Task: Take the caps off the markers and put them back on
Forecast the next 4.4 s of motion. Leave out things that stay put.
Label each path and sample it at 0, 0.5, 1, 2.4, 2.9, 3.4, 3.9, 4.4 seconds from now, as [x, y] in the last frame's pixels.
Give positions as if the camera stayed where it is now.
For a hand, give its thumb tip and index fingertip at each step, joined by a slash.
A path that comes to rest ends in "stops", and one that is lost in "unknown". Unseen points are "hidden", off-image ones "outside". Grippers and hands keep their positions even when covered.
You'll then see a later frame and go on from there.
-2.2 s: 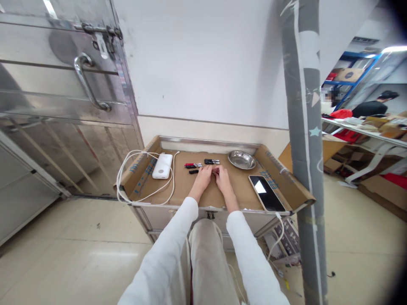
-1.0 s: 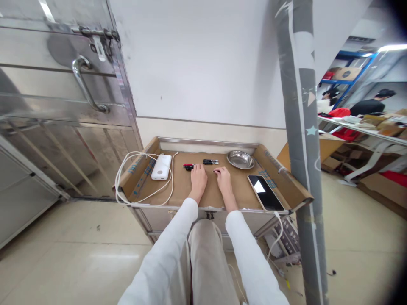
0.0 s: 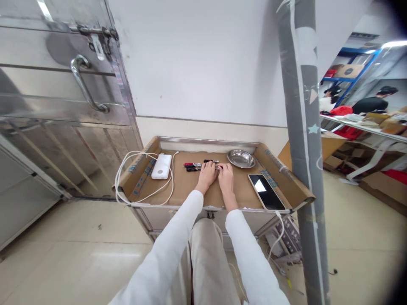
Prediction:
black marker: [216, 166] [216, 168] [212, 166] [190, 172] stops
left hand: [216, 169]/[215, 167] [213, 169]/[214, 167] [212, 169]/[212, 167] [200, 173]/[204, 169] [207, 171]/[209, 171] [205, 172]/[208, 170] [204, 171]/[207, 169] [210, 172]/[213, 171]

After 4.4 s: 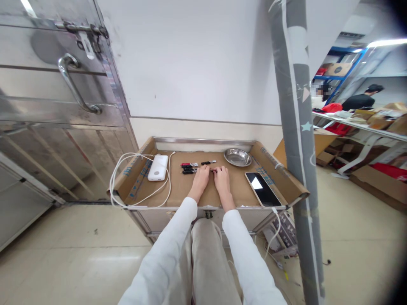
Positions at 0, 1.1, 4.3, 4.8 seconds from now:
black marker: [209, 163] [215, 165] [192, 173] [195, 172]
left hand: [207, 172]/[211, 170] [212, 168]/[215, 162] unknown
right hand: [216, 171]/[214, 172] [223, 168]/[219, 167] [201, 176]/[196, 172] [200, 173]/[199, 173]

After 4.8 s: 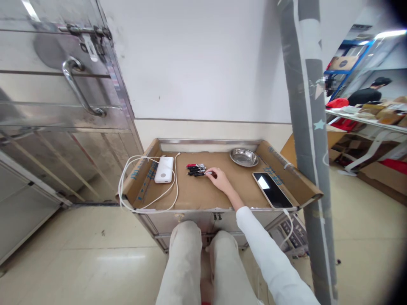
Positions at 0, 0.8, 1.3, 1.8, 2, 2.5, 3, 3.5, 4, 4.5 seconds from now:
black marker: [202, 174] [212, 162] [213, 160] [213, 158] [213, 158] [214, 162] stops
right hand: [207, 174]/[206, 174] [216, 161]/[216, 162] [217, 161]/[216, 159] [218, 160]/[217, 158] [220, 159]/[219, 157] [220, 158]/[220, 157] [216, 161]/[215, 162] [214, 167]/[213, 166] [217, 167]/[215, 167] [220, 166]/[216, 161]

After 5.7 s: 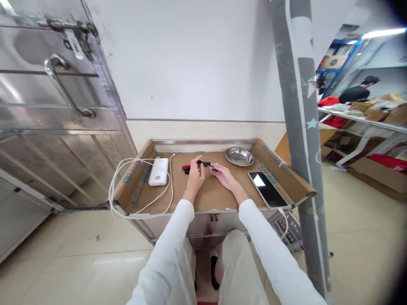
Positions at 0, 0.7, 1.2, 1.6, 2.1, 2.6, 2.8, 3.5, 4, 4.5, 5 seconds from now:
black marker: [187, 172] [187, 172] [187, 172] [187, 172] [199, 169] [206, 168] [208, 169] [208, 168] [212, 170] stops
left hand: [202, 165]/[202, 157] [206, 171]/[209, 172] [207, 172]/[207, 171] [207, 170]/[205, 170] [194, 173]/[194, 170] [205, 172]/[204, 169] [210, 171]/[209, 168] [203, 167]/[203, 163] [207, 173]/[209, 172] [203, 173]/[209, 172] [208, 174]/[208, 174]
right hand: [215, 167]/[213, 165] [214, 167]/[216, 166] [212, 172]/[210, 168] [215, 171]/[211, 170] [216, 173]/[212, 171] [212, 174]/[204, 165] [213, 173]/[207, 169] [213, 174]/[210, 173] [222, 170]/[217, 168] [214, 174]/[208, 173] [215, 174]/[209, 172]

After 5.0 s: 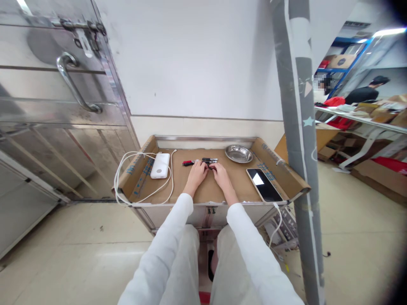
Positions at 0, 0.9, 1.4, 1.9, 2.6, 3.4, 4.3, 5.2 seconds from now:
black marker: [190, 164] [190, 164] [197, 165] [205, 162] [208, 164] [205, 163] [209, 167] [210, 167]
left hand: [207, 169]/[207, 169] [202, 167]/[205, 168] [195, 167]/[195, 165] [202, 163]/[201, 164] [207, 164]/[205, 161] [197, 160]/[199, 158] [204, 169]/[207, 168] [205, 170]/[209, 169]

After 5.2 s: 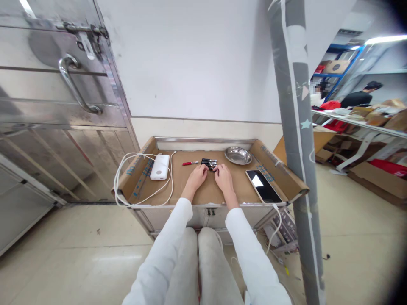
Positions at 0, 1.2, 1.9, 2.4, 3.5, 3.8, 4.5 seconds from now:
red marker: [191, 164] [207, 163] [210, 168] [210, 167] [210, 170] stops
left hand: [205, 171]/[209, 171] [203, 166]/[205, 164] [209, 168]/[210, 162] [202, 164]/[204, 160] [207, 171]/[208, 170] [208, 173]/[210, 172] [205, 174]/[207, 174]
right hand: [218, 172]/[214, 171] [214, 171]/[214, 158] [213, 171]/[209, 169] [213, 169]/[210, 168] [213, 172]/[209, 168] [213, 173]/[210, 172] [217, 172]/[213, 171]

